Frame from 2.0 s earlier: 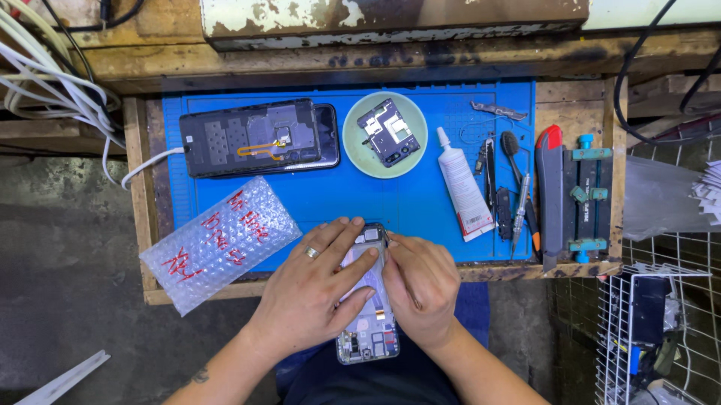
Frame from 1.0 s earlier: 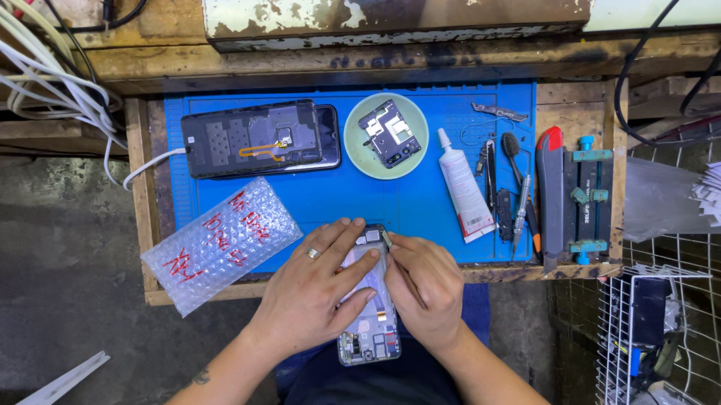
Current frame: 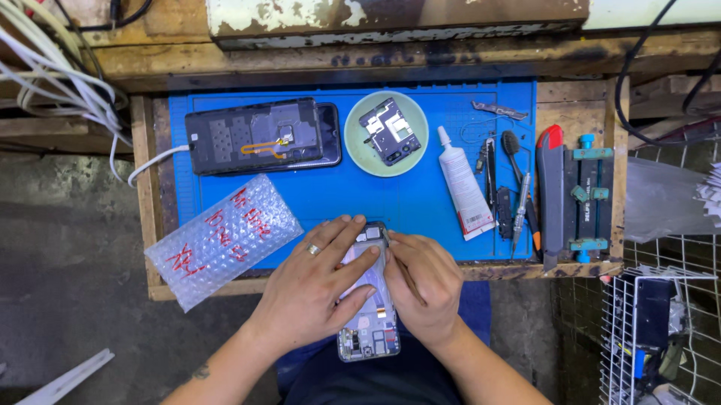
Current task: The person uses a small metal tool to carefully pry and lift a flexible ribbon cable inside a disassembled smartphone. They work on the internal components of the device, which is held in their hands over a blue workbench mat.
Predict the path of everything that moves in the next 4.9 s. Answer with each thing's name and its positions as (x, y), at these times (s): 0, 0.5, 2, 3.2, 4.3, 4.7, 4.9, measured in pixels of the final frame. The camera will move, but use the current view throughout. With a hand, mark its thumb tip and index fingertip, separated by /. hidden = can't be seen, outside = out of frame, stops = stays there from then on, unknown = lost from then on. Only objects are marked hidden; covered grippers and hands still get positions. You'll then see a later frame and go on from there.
thin metal pry tool: (406, 272) (399, 268) (400, 271) (422, 279) (415, 242) stops
left hand: (370, 293)/(373, 251) (370, 292)/(373, 248) (369, 293)/(372, 248) (363, 291)/(378, 250) (384, 305)/(374, 246) stops
right hand: (387, 253)/(394, 245) (385, 252)/(388, 242) (384, 254)/(386, 239) (408, 265)/(410, 254) (404, 254)/(399, 237) stops

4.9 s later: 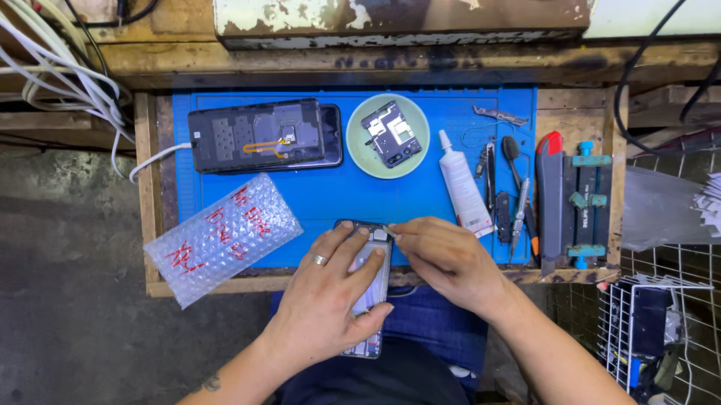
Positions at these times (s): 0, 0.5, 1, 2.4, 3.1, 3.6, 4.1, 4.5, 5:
left hand: (385, 311)/(379, 250) (385, 310)/(377, 250) (387, 311)/(377, 251) (387, 311)/(379, 252) (388, 310)/(380, 248) (383, 294)/(375, 245) (377, 239)/(372, 237) (381, 237)/(372, 235) (370, 248)/(350, 251)
right hand: (407, 257)/(400, 241) (408, 254)/(402, 240) (403, 251)/(397, 237) (405, 249)/(401, 238) (398, 249)/(392, 234) (404, 241)/(402, 228) (407, 247)/(402, 232) stops

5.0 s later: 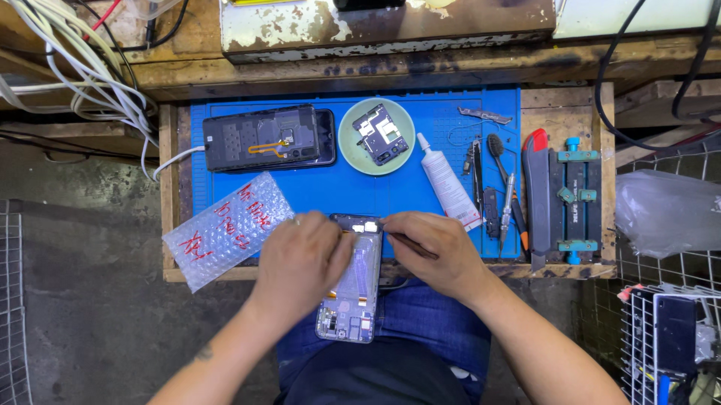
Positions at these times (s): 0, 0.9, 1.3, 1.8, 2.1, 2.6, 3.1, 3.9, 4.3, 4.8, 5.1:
opened smartphone with exposed internals: (350, 278) (329, 264) stops
thin metal pry tool: (410, 242) (406, 269) (395, 265) (389, 265) (394, 266) (397, 262) (390, 266) (397, 260) (397, 262) (390, 261) (398, 265)
left hand: (354, 240)/(335, 243) (354, 286)/(354, 234) (344, 283)/(351, 233) (343, 283)/(350, 234) (347, 284)/(350, 233) stops
right hand: (391, 240)/(386, 225) (390, 261)/(389, 249) (382, 255)/(380, 244) (375, 249)/(373, 241) (375, 246)/(375, 238) (381, 250)/(378, 240) (372, 245)/(373, 240) (379, 249)/(378, 240) (379, 247)/(379, 238) (378, 250)/(375, 239) (382, 251)/(380, 242)

